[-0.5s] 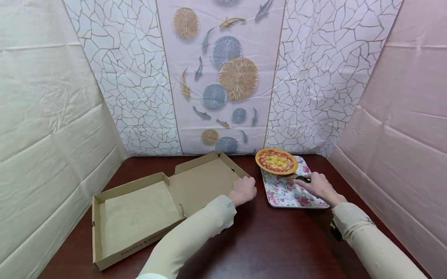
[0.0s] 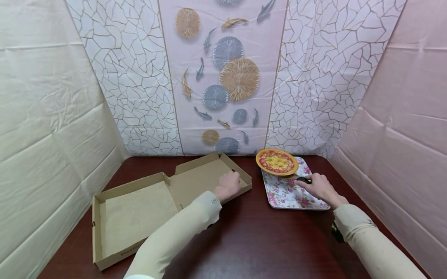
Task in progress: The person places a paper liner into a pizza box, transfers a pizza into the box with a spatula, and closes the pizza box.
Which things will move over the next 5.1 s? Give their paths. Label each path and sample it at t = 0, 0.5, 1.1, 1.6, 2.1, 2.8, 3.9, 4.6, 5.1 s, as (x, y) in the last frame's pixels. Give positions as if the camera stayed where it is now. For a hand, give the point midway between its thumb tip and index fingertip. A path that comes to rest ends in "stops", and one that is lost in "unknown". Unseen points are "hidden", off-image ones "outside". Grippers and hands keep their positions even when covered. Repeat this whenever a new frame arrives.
round toy pizza: (277, 162) (276, 161) (275, 161) (273, 160) (271, 160) (268, 158) (263, 158) (258, 158) (257, 157)
black-handled metal spatula: (294, 177) (294, 177) (293, 176) (291, 175) (290, 175) (286, 174) (282, 173) (277, 172) (276, 172)
left hand: (241, 183) (230, 184) (225, 178) (222, 170) (214, 168) (205, 166) (199, 163) (196, 163) (195, 163)
right hand: (302, 183) (301, 181) (300, 183) (299, 182) (298, 182) (295, 182) (292, 181) (289, 178) (288, 179)

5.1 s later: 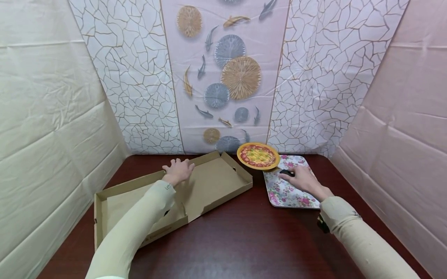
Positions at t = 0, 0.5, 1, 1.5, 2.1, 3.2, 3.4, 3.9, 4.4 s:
round toy pizza: (258, 156) (257, 156) (254, 156) (253, 156) (252, 156) (248, 155) (247, 155) (243, 155) (239, 156)
black-handled metal spatula: (277, 170) (275, 170) (273, 170) (273, 170) (271, 170) (268, 169) (267, 169) (263, 169) (259, 169)
left hand: (196, 162) (192, 162) (187, 161) (181, 161) (174, 160) (160, 167) stops
right hand: (289, 178) (286, 177) (285, 177) (284, 177) (282, 177) (276, 175) (274, 174) (271, 174) (269, 175)

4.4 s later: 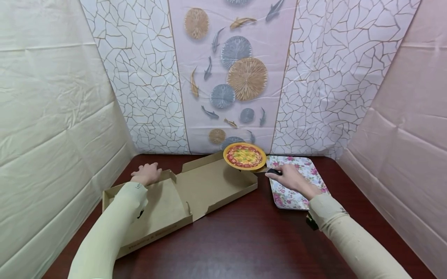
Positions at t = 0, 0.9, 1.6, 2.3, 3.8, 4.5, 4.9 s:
round toy pizza: (244, 157) (241, 156) (241, 157) (238, 157) (232, 157) (228, 157) (225, 157)
black-handled metal spatula: (264, 170) (261, 170) (261, 171) (258, 171) (251, 170) (248, 170) (245, 170)
left hand: (164, 166) (154, 168) (141, 173) (139, 175) stops
right hand: (274, 177) (271, 177) (272, 177) (268, 176) (261, 176) (258, 175) (255, 176)

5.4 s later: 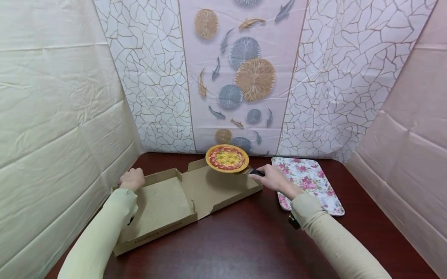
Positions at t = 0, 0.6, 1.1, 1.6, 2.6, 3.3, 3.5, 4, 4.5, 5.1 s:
round toy pizza: (227, 159) (224, 159) (222, 158) (218, 159) (209, 162) (204, 163) (202, 164) (200, 165) (197, 167) (191, 168)
black-handled metal spatula: (247, 171) (244, 171) (242, 171) (239, 171) (230, 173) (225, 174) (224, 175) (220, 175) (218, 177) (212, 179)
right hand: (257, 177) (254, 177) (251, 176) (248, 176) (241, 179) (238, 180) (237, 180) (234, 181) (232, 183) (227, 185)

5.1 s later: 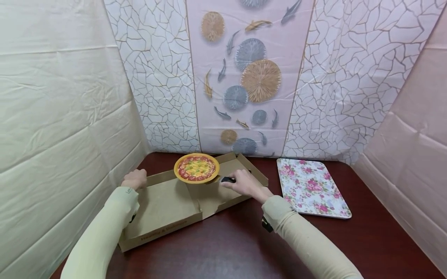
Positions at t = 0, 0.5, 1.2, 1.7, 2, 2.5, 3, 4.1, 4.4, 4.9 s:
round toy pizza: (196, 168) (192, 170) (185, 173) (181, 175) (178, 176) (174, 179) (170, 182) (159, 191) (157, 194) (155, 196)
black-handled metal spatula: (217, 179) (213, 180) (207, 183) (203, 184) (201, 184) (196, 187) (192, 190) (183, 196) (181, 198) (179, 199)
right hand: (232, 185) (228, 186) (221, 188) (217, 190) (215, 190) (211, 192) (207, 195) (198, 200) (196, 200) (194, 202)

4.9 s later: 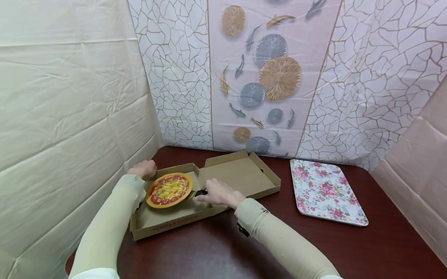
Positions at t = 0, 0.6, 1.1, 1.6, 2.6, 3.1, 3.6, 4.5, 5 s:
right hand: (207, 199) (204, 197) (203, 196) (202, 193) (202, 193) (207, 192) (210, 194) (214, 194) (217, 193)

